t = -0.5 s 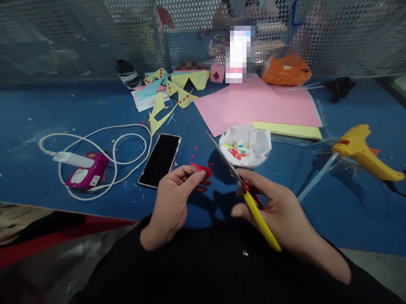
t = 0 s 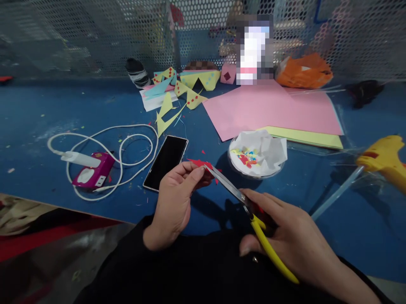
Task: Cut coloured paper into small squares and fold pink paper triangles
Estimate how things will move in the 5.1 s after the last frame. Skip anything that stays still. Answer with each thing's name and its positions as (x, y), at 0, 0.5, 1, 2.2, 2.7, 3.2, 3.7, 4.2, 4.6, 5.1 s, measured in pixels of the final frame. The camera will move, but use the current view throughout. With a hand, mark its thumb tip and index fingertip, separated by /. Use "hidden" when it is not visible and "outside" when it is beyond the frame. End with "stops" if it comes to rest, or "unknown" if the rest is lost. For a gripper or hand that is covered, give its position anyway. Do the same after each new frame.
scissors with yellow and red handles: (249, 209) (249, 212) (251, 214) (254, 213) (254, 218) (254, 221) (256, 219) (265, 196) (272, 194) (270, 197)
small red paper piece: (203, 165) (205, 167) (205, 166) (203, 171) (205, 174) (209, 179) (202, 173) (227, 189) (244, 199) (248, 204)
left hand: (207, 165)/(206, 170) (209, 169)/(206, 173) (210, 168)/(208, 172) (209, 171)/(202, 172) (206, 175)/(205, 172) (207, 179)/(204, 167) (206, 174)/(207, 169) (226, 184)/(224, 185) (242, 196)/(240, 200) (249, 204)/(246, 210)
right hand: (237, 247)/(240, 194) (239, 235)/(237, 195) (236, 230)/(233, 205) (240, 238)/(238, 197) (240, 248)/(243, 197) (242, 242)/(241, 200) (242, 233)/(240, 206) (243, 206)/(245, 182) (248, 202)/(250, 181) (253, 207)/(251, 183)

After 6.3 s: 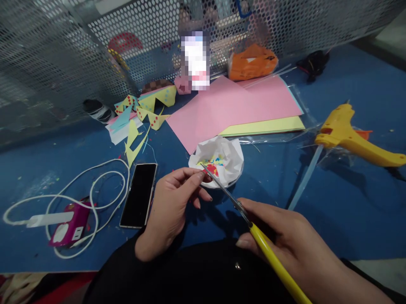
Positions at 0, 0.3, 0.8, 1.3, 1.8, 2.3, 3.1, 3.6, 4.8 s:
scissors with yellow and red handles: (250, 225) (249, 222) (250, 220) (250, 227) (249, 229) (250, 227) (250, 225) (250, 223) (254, 247)
left hand: (206, 173)/(207, 176) (208, 171)/(208, 175) (207, 171)/(208, 175) (202, 172)/(202, 175) (203, 174)/(204, 178) (206, 174)/(206, 176) (207, 173)/(207, 176) (209, 172)/(209, 176) (204, 216)/(190, 174)
right hand: (233, 233)/(236, 227) (233, 232)/(236, 227) (236, 226)/(244, 231) (233, 255)/(231, 213) (235, 240)/(230, 212) (239, 237)/(231, 212) (239, 235)/(234, 214) (238, 231)/(237, 223) (243, 257)/(232, 226)

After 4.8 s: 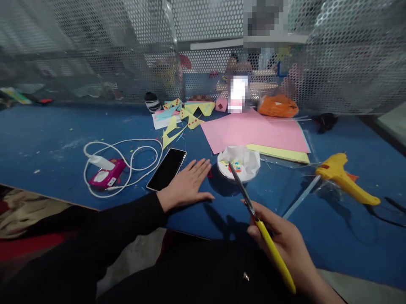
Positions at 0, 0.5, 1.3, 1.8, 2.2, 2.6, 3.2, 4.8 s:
scissors with yellow and red handles: (256, 219) (255, 218) (262, 222) (263, 224) (257, 223) (263, 225) (259, 226) hidden
left hand: (216, 198)/(211, 166) (215, 202)/(209, 171) (209, 191)/(199, 168) (217, 193)/(213, 172) (215, 180)/(210, 163) (198, 176)/(198, 167) (200, 157)/(205, 147) (227, 144)/(219, 154)
right hand: (247, 222)/(242, 204) (247, 222)/(240, 205) (252, 226)/(247, 206) (252, 228)/(247, 208) (247, 229)/(243, 208) (250, 230)/(246, 209) (250, 231)/(244, 209) unknown

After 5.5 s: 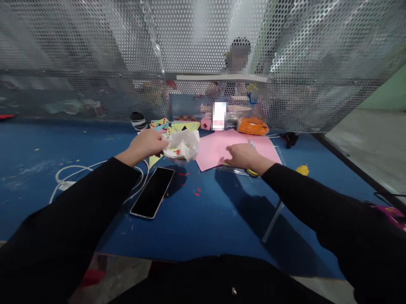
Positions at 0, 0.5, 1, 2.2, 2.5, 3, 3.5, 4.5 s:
bowl lined with white paper: (181, 145) (162, 136) (187, 155) (191, 153) stops
pink paper sheet: (219, 148) (214, 147) (232, 131) (236, 252) (231, 247) (219, 236) (215, 224) (209, 204)
left hand: (166, 147)/(163, 154) (147, 142)/(145, 147) (177, 154)/(174, 150) (179, 264)/(193, 257) (181, 248)/(183, 252) (182, 221)/(178, 230) (186, 216)/(182, 223) (186, 212)/(187, 206)
right hand: (229, 162)/(228, 154) (209, 172)/(207, 165) (238, 135)/(241, 131) (282, 282)/(262, 278) (267, 260)/(260, 263) (251, 230)/(251, 210) (250, 222)/(254, 202) (242, 211)/(248, 202)

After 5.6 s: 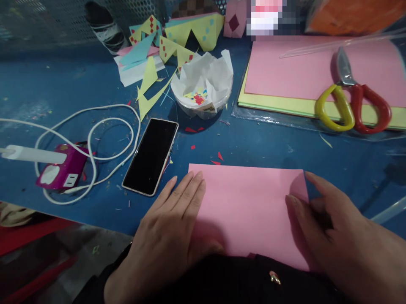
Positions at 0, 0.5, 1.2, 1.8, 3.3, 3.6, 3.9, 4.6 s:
pink paper sheet: (249, 213) (242, 208) (247, 207) (250, 208) (246, 211) (246, 212) (248, 212) (249, 215)
left hand: (222, 242)/(204, 184) (232, 257)/(213, 187) (225, 202)/(234, 186) (233, 200)/(264, 184) (260, 231)/(262, 195) (264, 247)/(250, 186) (258, 244)/(248, 188) (251, 224)/(252, 191)
right hand: (291, 197)/(302, 177) (295, 196)/(306, 174) (295, 194)/(308, 168) (305, 198)/(317, 169) (248, 263)/(264, 189) (249, 263)/(264, 189) (258, 264)/(265, 189) outside/(275, 247)

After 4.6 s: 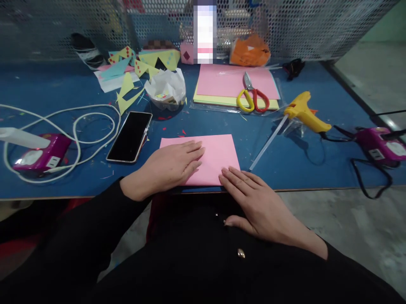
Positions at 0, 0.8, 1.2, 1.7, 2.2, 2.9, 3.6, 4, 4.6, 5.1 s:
pink paper sheet: (200, 160) (203, 161) (203, 161) (202, 162) (203, 147) (200, 145) (204, 146) stops
left hand: (201, 163)/(204, 151) (199, 171)/(204, 151) (198, 171)/(203, 151) (199, 171)/(204, 152) (199, 155)/(204, 139) (194, 137)/(202, 133) (197, 137)/(204, 133) (198, 142)/(205, 134) (211, 152)/(206, 137) (202, 159)/(198, 139)
right hand: (220, 221)/(219, 178) (219, 148)/(216, 141) (206, 138)/(206, 132) (202, 137)/(202, 132) (204, 126)/(205, 120) (193, 179)/(198, 143) (157, 214)/(165, 166) (156, 223)/(164, 170) (211, 201)/(227, 161) (202, 201)/(215, 160)

